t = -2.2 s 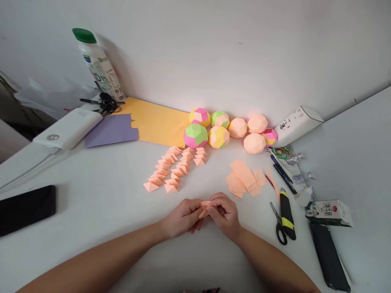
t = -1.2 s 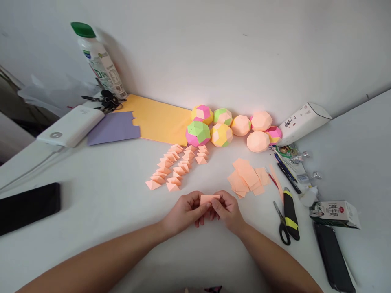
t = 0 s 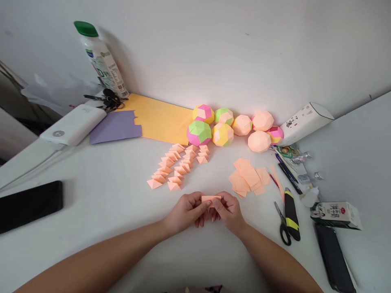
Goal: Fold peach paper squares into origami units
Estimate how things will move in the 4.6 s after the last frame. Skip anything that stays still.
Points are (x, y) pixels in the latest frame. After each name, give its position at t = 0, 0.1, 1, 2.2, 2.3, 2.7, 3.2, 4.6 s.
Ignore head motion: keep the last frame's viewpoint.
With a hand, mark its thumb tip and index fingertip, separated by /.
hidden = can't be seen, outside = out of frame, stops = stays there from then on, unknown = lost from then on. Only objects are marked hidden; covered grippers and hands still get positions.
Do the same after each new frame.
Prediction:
left hand: (212, 201)/(207, 211) (212, 200)/(207, 211) (212, 202)/(208, 212) (215, 205)/(208, 216) (215, 206)/(207, 216) (215, 207)/(207, 218) (212, 208)/(209, 216) (207, 195)/(207, 199)
right hand: (214, 199)/(213, 205) (214, 199)/(213, 205) (218, 196)/(215, 208) (212, 208)/(210, 209) (211, 208)/(209, 209) (212, 210)/(209, 212) (216, 212)/(217, 212) (214, 201)/(211, 203)

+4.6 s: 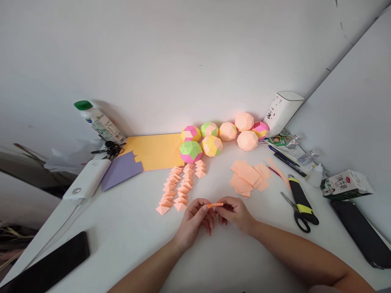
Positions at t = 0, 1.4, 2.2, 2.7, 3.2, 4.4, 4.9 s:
left hand: (207, 204)/(210, 207) (214, 207)/(217, 209) (216, 207)/(217, 212) (216, 208)/(217, 213) (214, 206)/(215, 210) (216, 208)/(217, 214) (218, 210)/(215, 222)
right hand: (217, 208)/(215, 211) (217, 208)/(215, 211) (217, 209)/(217, 212) (217, 209)/(218, 211) (218, 203)/(218, 195) (218, 205)/(222, 213) (216, 213)/(217, 218)

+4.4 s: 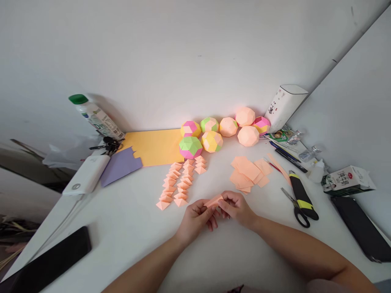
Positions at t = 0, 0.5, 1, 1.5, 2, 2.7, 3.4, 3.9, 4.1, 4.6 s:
peach paper square: (213, 201) (213, 203) (214, 206) (210, 203) (214, 199) (212, 196) (217, 211) (216, 212) (216, 212) (215, 209)
left hand: (216, 204)/(217, 209) (218, 206)/(215, 217) (219, 210)/(215, 218) (214, 208)/(210, 222) (213, 205)/(208, 214) (209, 200)/(203, 202) (211, 203)/(211, 212) (211, 203)/(210, 207) (214, 206)/(211, 206) (216, 209)/(217, 198)
right hand: (218, 201)/(222, 208) (217, 209)/(217, 213) (217, 213)/(217, 214) (225, 202)/(229, 205) (220, 201)/(223, 209) (222, 206)/(222, 199) (219, 205)/(225, 211) (217, 207)/(223, 212) (217, 209)/(227, 212) (220, 205)/(222, 212)

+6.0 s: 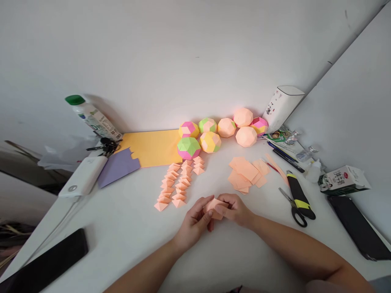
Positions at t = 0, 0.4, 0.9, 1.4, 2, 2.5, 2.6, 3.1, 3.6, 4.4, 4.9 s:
left hand: (212, 211)/(215, 197) (214, 213)/(217, 198) (214, 212)/(219, 201) (208, 202)/(205, 195) (209, 201)/(210, 215) (207, 199)/(209, 210) (205, 198)/(208, 209) (204, 197)/(207, 208) (209, 202)/(213, 204) (215, 205)/(214, 208) (215, 205)/(214, 210)
right hand: (216, 207)/(217, 212) (216, 209)/(222, 214) (216, 208)/(226, 212) (217, 204)/(226, 207) (214, 210)/(214, 211) (221, 208)/(212, 206) (220, 212)/(211, 206) (213, 219)/(210, 210) (216, 205)/(213, 207) (216, 204)/(216, 208) (216, 204)/(216, 207)

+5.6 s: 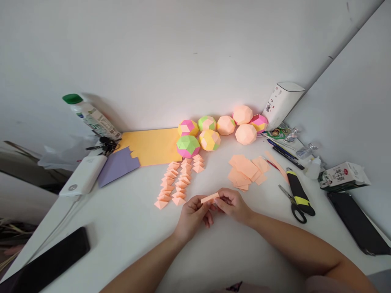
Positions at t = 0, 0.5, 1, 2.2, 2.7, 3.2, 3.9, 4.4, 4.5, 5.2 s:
left hand: (213, 201)/(212, 201) (213, 200)/(212, 204) (214, 202)/(211, 212) (214, 205)/(211, 219) (213, 202)/(210, 215) (214, 206)/(211, 213) (207, 198)/(199, 201) (206, 196)/(207, 192) stops
right hand: (215, 199)/(216, 206) (216, 199)/(217, 206) (216, 200)/(219, 207) (220, 209)/(222, 210) (215, 207)/(214, 210) (217, 205)/(218, 211) (222, 198)/(223, 198) (224, 197)/(220, 189) (228, 195)/(224, 189) (224, 196)/(223, 190)

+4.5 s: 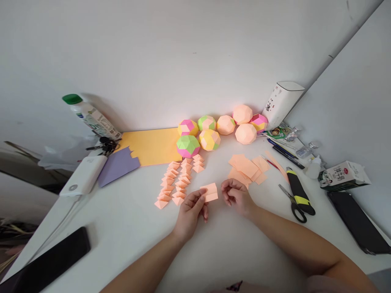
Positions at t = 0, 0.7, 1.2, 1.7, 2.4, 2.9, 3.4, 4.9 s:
peach paper square: (210, 193) (211, 193) (214, 199) (212, 208) (212, 211) (212, 211) (213, 207) (213, 206)
left hand: (205, 196)/(206, 191) (207, 197)/(208, 193) (211, 202)/(214, 204) (211, 204)/(208, 205) (207, 198)/(212, 199) (208, 201)/(210, 201) (210, 203)/(214, 197) (213, 206)/(220, 200)
right hand: (228, 195)/(224, 189) (224, 195)/(223, 190) (218, 196)/(217, 197) (216, 203)/(219, 207) (216, 204)/(219, 209) (215, 205)/(222, 210) (217, 200)/(218, 206) (215, 201)/(218, 200)

